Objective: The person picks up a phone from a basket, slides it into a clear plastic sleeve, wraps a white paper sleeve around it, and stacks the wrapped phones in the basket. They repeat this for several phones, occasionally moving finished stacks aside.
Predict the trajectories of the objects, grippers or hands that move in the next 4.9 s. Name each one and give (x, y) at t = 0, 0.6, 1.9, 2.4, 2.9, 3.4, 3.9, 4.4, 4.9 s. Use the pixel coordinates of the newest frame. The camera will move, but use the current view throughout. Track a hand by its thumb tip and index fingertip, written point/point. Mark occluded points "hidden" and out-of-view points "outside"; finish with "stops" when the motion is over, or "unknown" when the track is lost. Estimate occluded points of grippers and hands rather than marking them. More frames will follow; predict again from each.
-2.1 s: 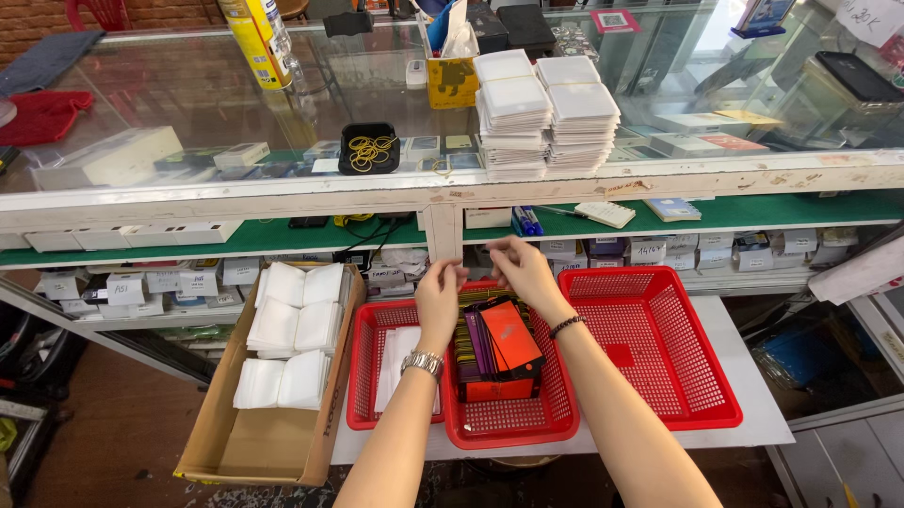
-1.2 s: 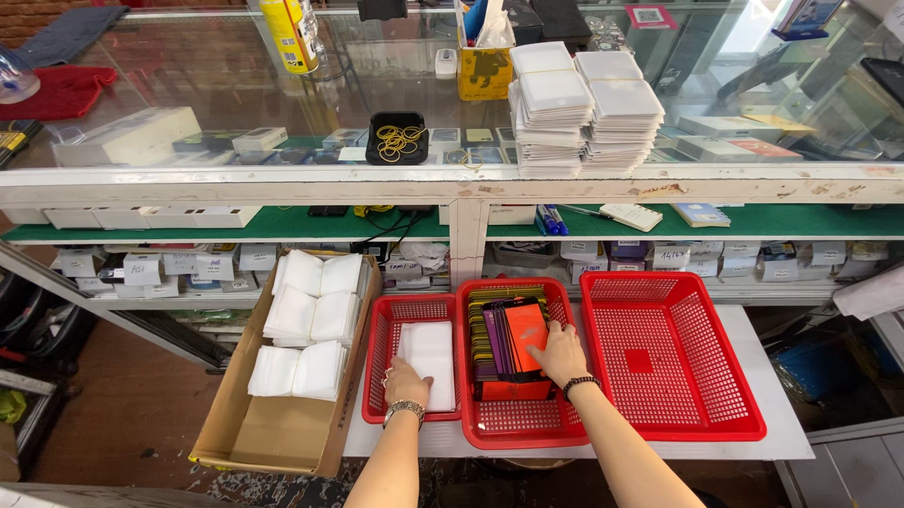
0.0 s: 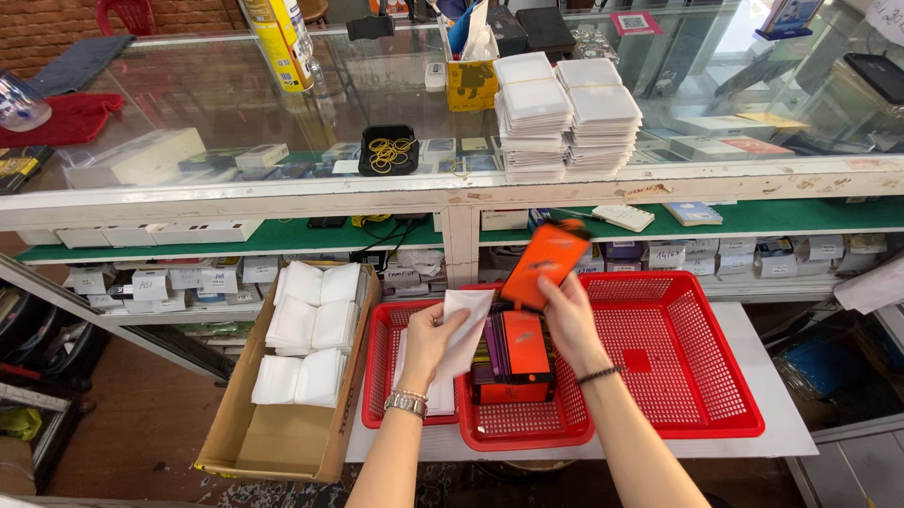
orange screen protector: (545, 264) (504, 277) (487, 318) (524, 319) (520, 309) (538, 332) stops
translucent white sleeve: (460, 332) (476, 353) (487, 314) (525, 315) (521, 306) (538, 332) stops
orange screen protector: (525, 343) (525, 343) hidden (499, 344) (482, 340) (483, 343) (503, 319) (487, 284) (510, 250)
translucent white sleeve: (435, 388) (435, 388) (435, 388) (435, 388) (435, 388) (435, 388) (416, 318) (462, 317) (466, 329)
left hand: (465, 313)/(466, 311) (475, 319)/(482, 322) (446, 301)/(456, 299) (488, 340)/(486, 332) (477, 338)/(457, 322) (436, 389)/(394, 364) (402, 345)/(398, 348) (446, 313)/(445, 308) (471, 327)/(463, 321)
right hand: (543, 274)/(538, 263) (502, 294)/(499, 274) (503, 344)/(498, 328) (522, 327)/(532, 332) (524, 320)/(530, 322) (500, 347)/(517, 318) (493, 326)/(499, 313) (484, 305)/(485, 280) (510, 261)/(508, 250)

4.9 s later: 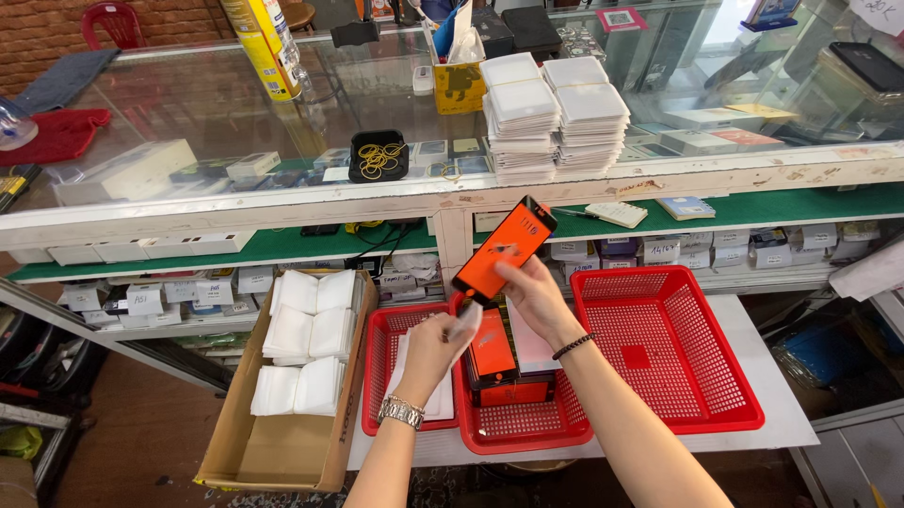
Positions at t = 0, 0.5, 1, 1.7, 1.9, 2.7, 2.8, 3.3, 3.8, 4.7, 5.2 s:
orange screen protector: (504, 251) (505, 306) (521, 257) (518, 265) (513, 274) (491, 290) (490, 288) (530, 320) (534, 336) stops
translucent white sleeve: (460, 334) (459, 331) (477, 346) (476, 354) (474, 350) (476, 361) (477, 359) (530, 318) (534, 336) stops
orange screen protector: (492, 346) (492, 346) (492, 346) (492, 346) (492, 346) (492, 346) (492, 346) (492, 346) (492, 346) (460, 317) (496, 245)
translucent white sleeve: hidden hidden hidden hidden hidden hidden hidden (429, 377) (429, 377) (424, 295) (456, 338)
left hand: (468, 330)/(460, 323) (442, 314)/(422, 304) (480, 329)/(475, 333) (474, 328)/(478, 327) (473, 324)/(477, 325) (476, 323)/(483, 325) (477, 320)/(484, 323) (443, 317)/(430, 311) (422, 392)/(396, 373) (432, 316)/(442, 315) (469, 320)/(469, 316)
right hand: (505, 262)/(502, 251) (503, 313)/(502, 301) (523, 267)/(524, 260) (517, 277)/(521, 270) (512, 284)/(515, 276) (501, 276)/(497, 258) (507, 255)/(504, 232) (535, 307)/(541, 279) (484, 356)/(516, 318) (471, 325)/(465, 307) (499, 258)/(496, 241)

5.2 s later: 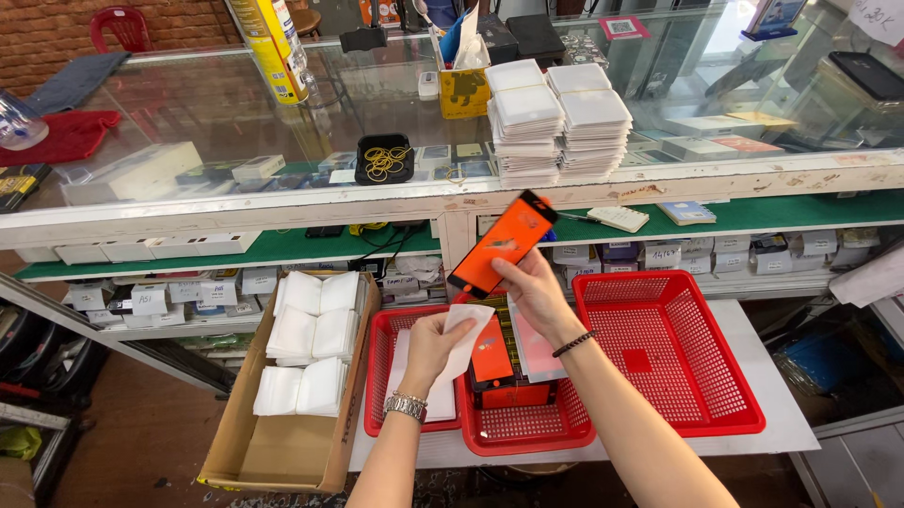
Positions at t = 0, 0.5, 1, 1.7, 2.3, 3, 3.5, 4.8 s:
orange screen protector: (503, 244) (492, 272) (477, 346) (542, 338) (542, 338) (542, 338) (542, 338) hidden
translucent white sleeve: (459, 340) (466, 356) (474, 346) (542, 338) (542, 338) (542, 338) (542, 338) hidden
orange screen protector: (490, 350) (490, 350) (490, 350) (490, 350) (505, 311) (492, 288) (518, 255) (532, 319)
translucent white sleeve: hidden hidden (410, 364) (410, 364) (413, 344) (466, 344) (471, 339) (532, 318)
left hand: (472, 322)/(472, 318) (470, 323)/(477, 327) (467, 298)/(472, 303) (434, 389)/(395, 364) (420, 363)/(415, 362) (451, 309)/(460, 312) (468, 317)/(475, 321) (447, 315)/(427, 306)
right hand: (502, 261)/(500, 244) (492, 290)/(492, 266) (485, 319)/(474, 289) (483, 358)/(513, 324) (502, 324)/(501, 314) (506, 288)/(495, 288) (513, 275)/(514, 260) (537, 317)/(552, 281)

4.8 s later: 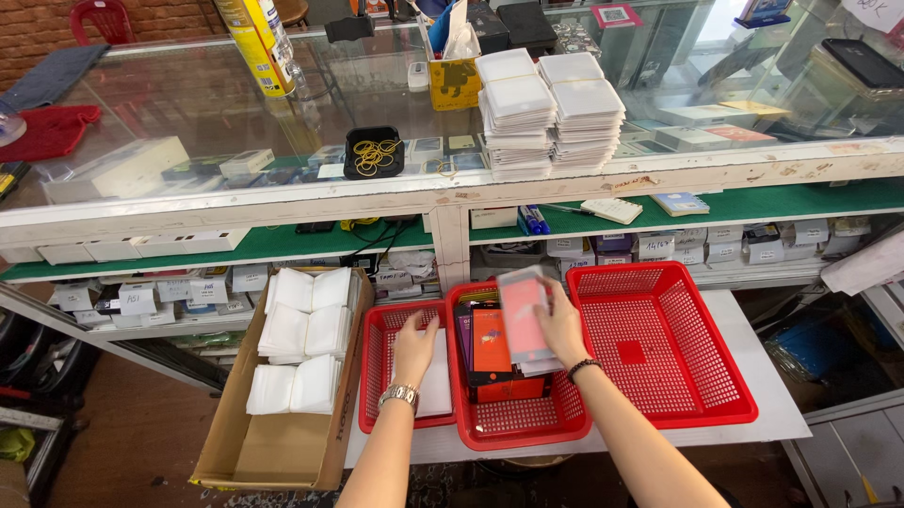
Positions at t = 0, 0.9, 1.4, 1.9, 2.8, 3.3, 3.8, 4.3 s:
orange screen protector: (525, 315) (533, 334) (533, 334) (533, 334) (533, 334) (533, 334) (533, 334) hidden
translucent white sleeve: (525, 313) (533, 334) (533, 334) (533, 334) (533, 334) (533, 334) (533, 334) hidden
orange screen protector: (490, 340) (494, 331) (490, 352) (481, 329) (489, 262) (502, 272) (478, 328) (532, 323)
translucent white sleeve: (431, 373) (425, 368) (416, 316) (439, 307) (478, 337) (468, 355) (473, 358) (532, 323)
left hand: (441, 310)/(421, 301) (417, 384)/(402, 380) (419, 317)/(413, 305) (433, 306)/(441, 305) (488, 328)/(488, 329) (474, 323)/(477, 328) (474, 314)/(480, 318) (436, 324)/(415, 317)
right hand: (532, 310)/(547, 274) (484, 352)/(505, 318) (484, 367)/(503, 313) (481, 326)/(473, 312) (502, 263)/(497, 244) (513, 271)/(510, 249) (494, 276)/(483, 262) (539, 321)/(540, 290)

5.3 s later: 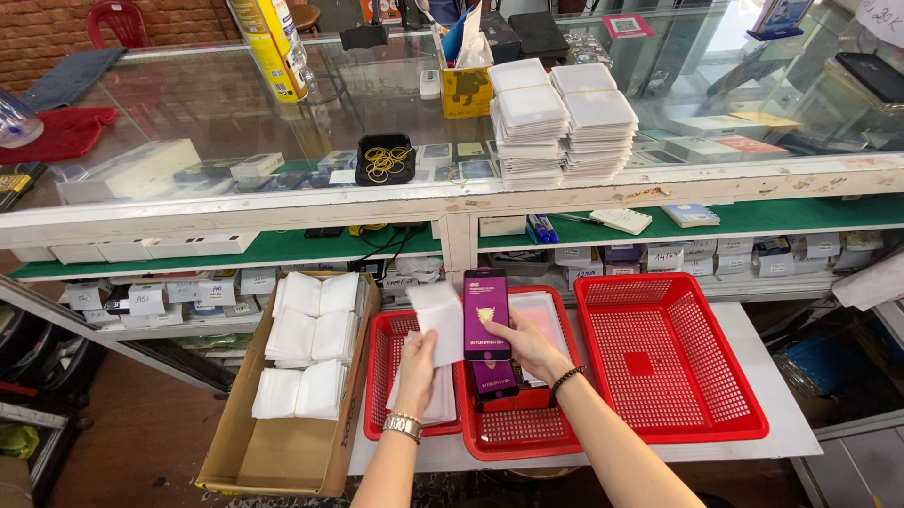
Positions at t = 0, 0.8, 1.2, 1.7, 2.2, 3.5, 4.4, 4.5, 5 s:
purple screen protector: (486, 315) (519, 267) (523, 274) (521, 276) (517, 274) (516, 282) (490, 330) (490, 320) (481, 341)
translucent white sleeve: (439, 322) (474, 351) (473, 357) (476, 356) (475, 361) (478, 364) (484, 357) (483, 343) (478, 339)
left hand: (435, 329)/(447, 330) (484, 330)/(484, 327) (476, 321)/(485, 321) (479, 319)/(488, 325) (480, 321)/(488, 329) (482, 322)/(489, 324) (472, 305)/(484, 312) (478, 318)/(487, 325) (457, 294)/(464, 290)
right hand: (487, 322)/(482, 308) (508, 278)/(510, 267) (510, 284)/(514, 270) (511, 287)/(510, 274) (510, 283)/(510, 269) (508, 291)/(507, 278) (491, 299)/(482, 270) (496, 287)/(491, 259) (479, 352)/(477, 312)

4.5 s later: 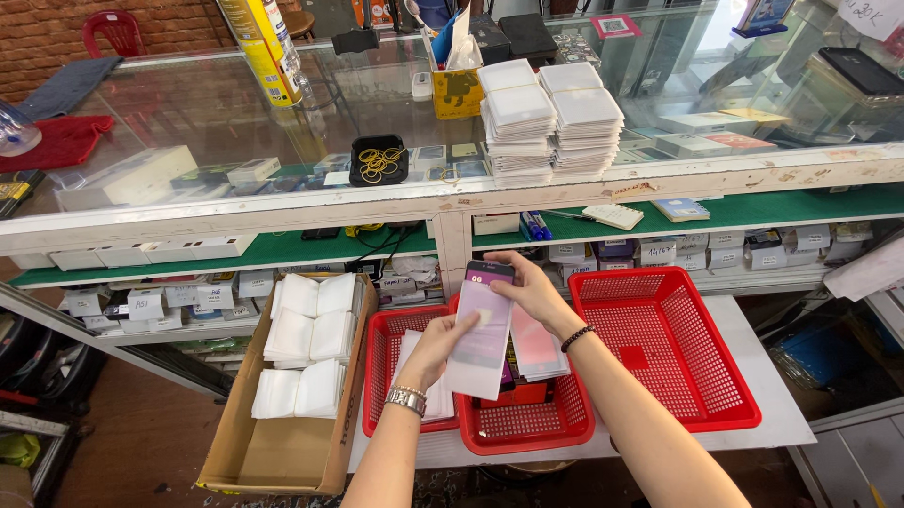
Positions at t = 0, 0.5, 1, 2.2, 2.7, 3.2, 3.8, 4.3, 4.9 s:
purple screen protector: (483, 315) (475, 337) (529, 335) (535, 338) (535, 338) (535, 338) (535, 338) hidden hidden
translucent white sleeve: (479, 340) (474, 336) (529, 335) (535, 338) (535, 338) (535, 338) (535, 338) hidden hidden
purple screen protector: (495, 362) (495, 362) (495, 362) (479, 310) (511, 252) (497, 265) (478, 346) (532, 333) (539, 330)
translucent white sleeve: hidden (416, 371) (416, 371) (436, 313) (463, 343) (469, 351) (476, 344) (532, 334) (539, 330)
purple screen protector: hidden hidden hidden (488, 356) (488, 356) (488, 356) (488, 356) (488, 356) (487, 337)
left hand: (474, 316)/(484, 323) (453, 294)/(460, 290) (428, 391)/(395, 375) (444, 321)/(444, 309) (475, 321)/(475, 317) (476, 322)/(479, 325) (472, 298)/(477, 303) (435, 381)/(399, 374) (406, 356)/(402, 360)
right hand: (491, 285)/(486, 258) (476, 350)/(474, 310) (534, 346)/(533, 318) (480, 319)/(482, 299) (506, 265)/(506, 254) (496, 281)/(495, 266) (483, 312)/(474, 287) (536, 337)/(534, 312) (485, 346)/(493, 338)

